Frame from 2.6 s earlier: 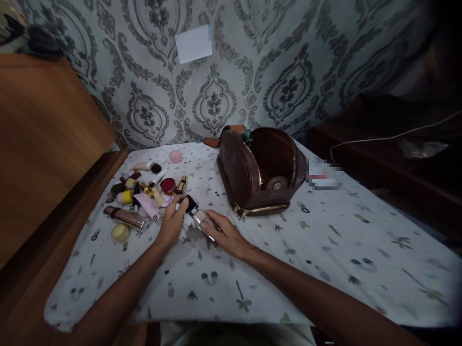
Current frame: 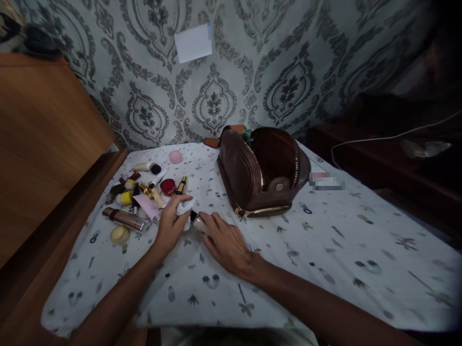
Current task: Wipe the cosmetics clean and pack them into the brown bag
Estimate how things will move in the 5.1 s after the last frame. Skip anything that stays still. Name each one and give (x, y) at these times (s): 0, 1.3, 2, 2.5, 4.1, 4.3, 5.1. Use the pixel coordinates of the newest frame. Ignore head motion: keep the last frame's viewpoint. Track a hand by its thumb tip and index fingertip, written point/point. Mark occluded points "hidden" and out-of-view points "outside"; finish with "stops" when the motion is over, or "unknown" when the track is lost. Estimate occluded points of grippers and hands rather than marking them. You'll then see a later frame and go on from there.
beige foundation bottle with black cap: (199, 223) (209, 218) (208, 220) (210, 222) (207, 219) (200, 219) (213, 210)
white wipe: (186, 210) (188, 209) (183, 213) (185, 215) (188, 216) (184, 212) (199, 223)
left hand: (190, 207)/(192, 199) (198, 210)/(191, 190) (187, 198)/(190, 194) (193, 205)/(192, 201) (189, 200)/(191, 195) (184, 197)/(189, 194) (207, 212)/(208, 207)
right hand: (205, 235)/(198, 215) (210, 214)/(203, 220) (210, 213)/(198, 222) (210, 212)/(201, 224) (212, 209)/(200, 216) (204, 221)/(197, 209) (206, 218)/(215, 211)

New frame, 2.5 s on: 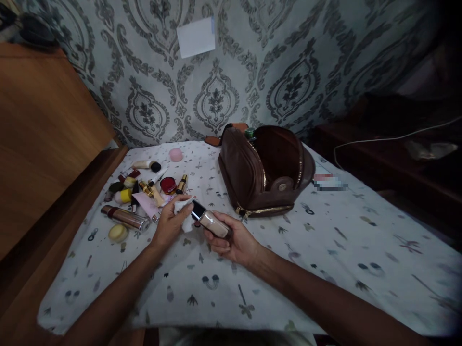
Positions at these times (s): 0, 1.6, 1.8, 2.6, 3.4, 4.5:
beige foundation bottle with black cap: (211, 221) (208, 218) (201, 218) (214, 210) (209, 205) (206, 209)
white wipe: (186, 214) (188, 215) (184, 211) (199, 223) (185, 215) (187, 208)
left hand: (194, 204)/(192, 200) (189, 199)/(192, 194) (184, 196)/(190, 192) (208, 211)/(209, 206) (195, 204)/(194, 201) (188, 208)/(192, 192)
right hand: (210, 211)/(201, 223) (214, 208)/(200, 215) (205, 220)/(198, 208) (207, 218)/(216, 210) (224, 199)/(221, 197) (219, 204)/(224, 211)

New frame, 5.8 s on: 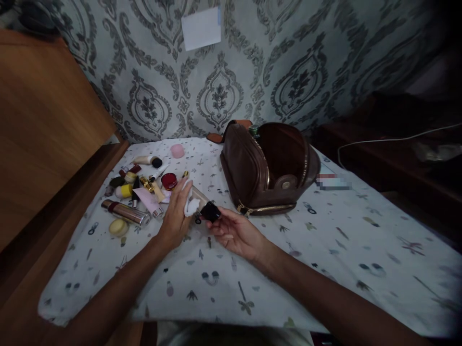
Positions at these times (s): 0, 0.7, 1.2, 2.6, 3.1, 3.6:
beige foundation bottle with black cap: (201, 202) (201, 200) (204, 206) (280, 135) (273, 133) (270, 137)
white wipe: (191, 205) (191, 215) (187, 212) (199, 215) stops
left hand: (194, 206)/(194, 181) (190, 198)/(197, 200) (189, 193)/(191, 185) (206, 199)/(201, 199) unknown
right hand: (214, 207)/(207, 213) (216, 205)/(208, 215) (220, 207)/(216, 209) (286, 134)/(285, 127) (276, 136)/(275, 123) (275, 134)/(268, 125)

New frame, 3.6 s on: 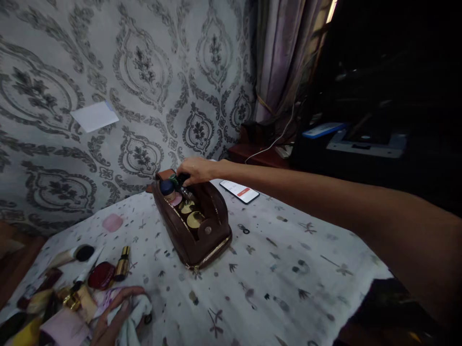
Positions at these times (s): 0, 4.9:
white wipe: (134, 317) (128, 328)
right hand: (185, 184)/(179, 176) outside

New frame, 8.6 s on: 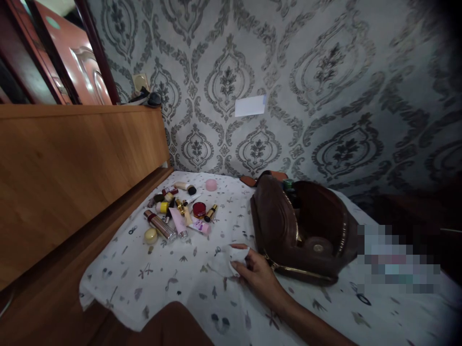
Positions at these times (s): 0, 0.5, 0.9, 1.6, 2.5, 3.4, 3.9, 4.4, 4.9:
white wipe: (232, 259) (234, 257) (222, 240) (218, 246) (216, 247) (218, 241) (219, 248) (208, 253) (212, 256)
red and gold cosmetic jar: (199, 210) (199, 210) (199, 210) (200, 208) (224, 230) (233, 240) (229, 251) (221, 255) (224, 254)
right hand: (231, 262)/(230, 250) (230, 260)/(228, 248) (221, 244)/(216, 232) (220, 244)/(214, 237) (221, 239)/(228, 224) (233, 244)/(239, 234) (222, 262)/(229, 241) (219, 266)/(221, 239) (219, 263)/(226, 244)

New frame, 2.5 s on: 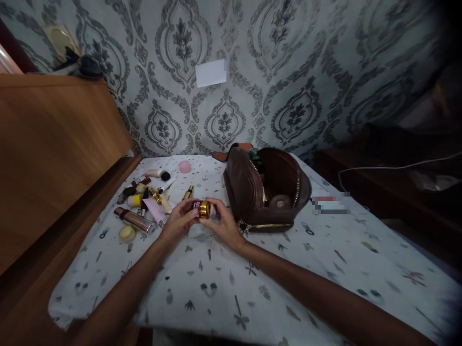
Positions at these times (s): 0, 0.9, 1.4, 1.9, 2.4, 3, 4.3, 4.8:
white wipe: (196, 227) (197, 221) (199, 227) (189, 234) (194, 236) (186, 242) (201, 222) (208, 225)
red and gold cosmetic jar: (201, 209) (211, 215) (209, 227) (201, 232) (204, 230) (202, 231) (212, 225) (218, 231)
left hand: (198, 209)/(198, 200) (198, 219)/(201, 209) (205, 219)/(205, 221) (199, 211)/(200, 225) (198, 212)/(198, 221) (194, 205)/(203, 232) (203, 219)/(208, 221) (209, 230)/(216, 217)
right hand: (199, 218)/(205, 202) (211, 220)/(215, 209) (203, 239)/(207, 218) (201, 244)/(200, 218) (201, 241)/(205, 221) (201, 244)/(205, 218) (206, 236)/(211, 212) (207, 236)/(209, 223)

